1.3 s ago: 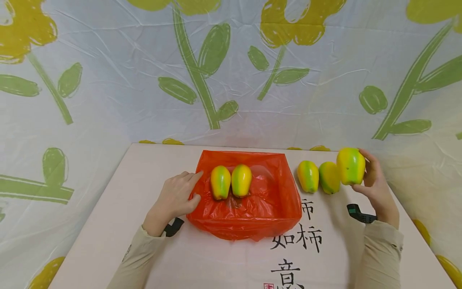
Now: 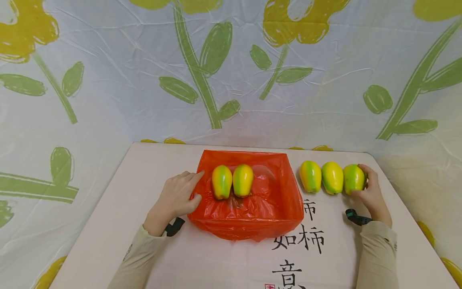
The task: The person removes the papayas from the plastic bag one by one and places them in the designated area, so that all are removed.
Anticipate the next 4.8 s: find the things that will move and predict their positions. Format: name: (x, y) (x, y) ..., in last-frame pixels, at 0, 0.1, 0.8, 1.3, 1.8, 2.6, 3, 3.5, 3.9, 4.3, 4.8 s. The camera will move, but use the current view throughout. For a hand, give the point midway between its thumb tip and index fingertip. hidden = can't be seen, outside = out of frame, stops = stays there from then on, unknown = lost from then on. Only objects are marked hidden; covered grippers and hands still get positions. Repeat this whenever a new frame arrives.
right hand: (358, 178) (357, 179) (361, 180) (361, 181) (360, 181) (366, 181) (369, 175) (362, 165) (347, 157) (330, 152) (309, 149)

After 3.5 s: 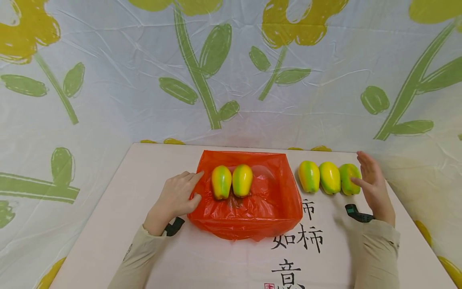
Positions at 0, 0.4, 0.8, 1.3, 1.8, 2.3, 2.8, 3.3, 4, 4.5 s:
right hand: (359, 165) (345, 157) (329, 152) (308, 149) (283, 150) (255, 161) (243, 172) (241, 179) (239, 185) (239, 185)

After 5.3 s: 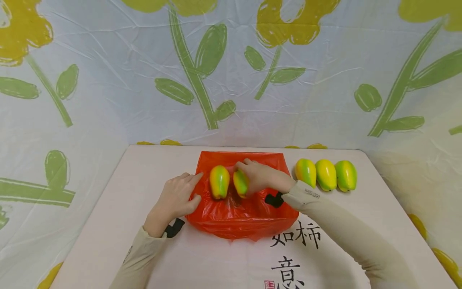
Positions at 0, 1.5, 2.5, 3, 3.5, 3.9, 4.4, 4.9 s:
yellow-green papaya: (241, 182) (274, 175) (322, 179) (320, 190) (317, 202) (316, 206) stops
right hand: (240, 185) (279, 180) (331, 184) (328, 194) (322, 205) (320, 208) stops

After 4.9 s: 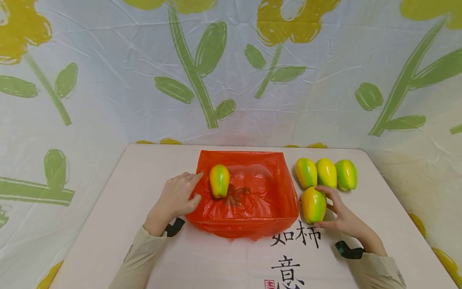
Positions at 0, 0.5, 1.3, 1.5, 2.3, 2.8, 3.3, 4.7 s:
right hand: (318, 207) (314, 204) (318, 206) (317, 206) (315, 206) (317, 206) (318, 206) (322, 185)

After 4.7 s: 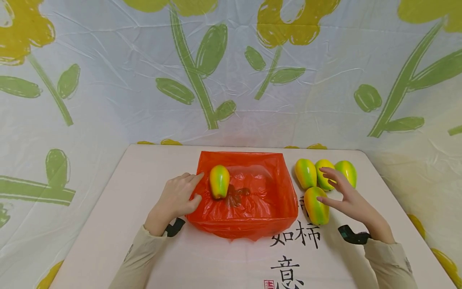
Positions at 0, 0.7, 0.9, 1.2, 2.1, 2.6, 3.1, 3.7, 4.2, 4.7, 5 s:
yellow-green papaya: (219, 181) (219, 181) (219, 181) (219, 181) (219, 181) (218, 182) (217, 187) (218, 188) (220, 183) (227, 176) (235, 176)
right hand: (321, 185) (293, 165) (282, 161) (263, 160) (220, 176) (218, 179) (215, 187) (216, 188) (219, 183) (228, 176) (237, 176)

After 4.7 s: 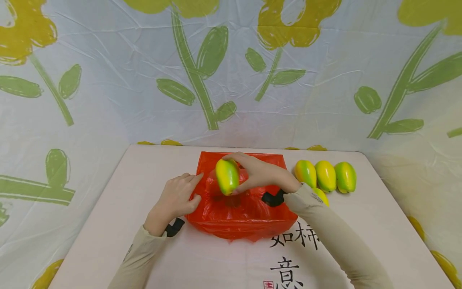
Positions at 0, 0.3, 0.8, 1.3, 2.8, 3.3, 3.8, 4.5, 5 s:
yellow-green papaya: (227, 177) (235, 177) (258, 176) (288, 177) (346, 194) (346, 203) (342, 209) stops
right hand: (228, 177) (237, 176) (264, 178) (296, 178) (358, 197) (355, 206) (349, 212) (345, 213) (345, 213)

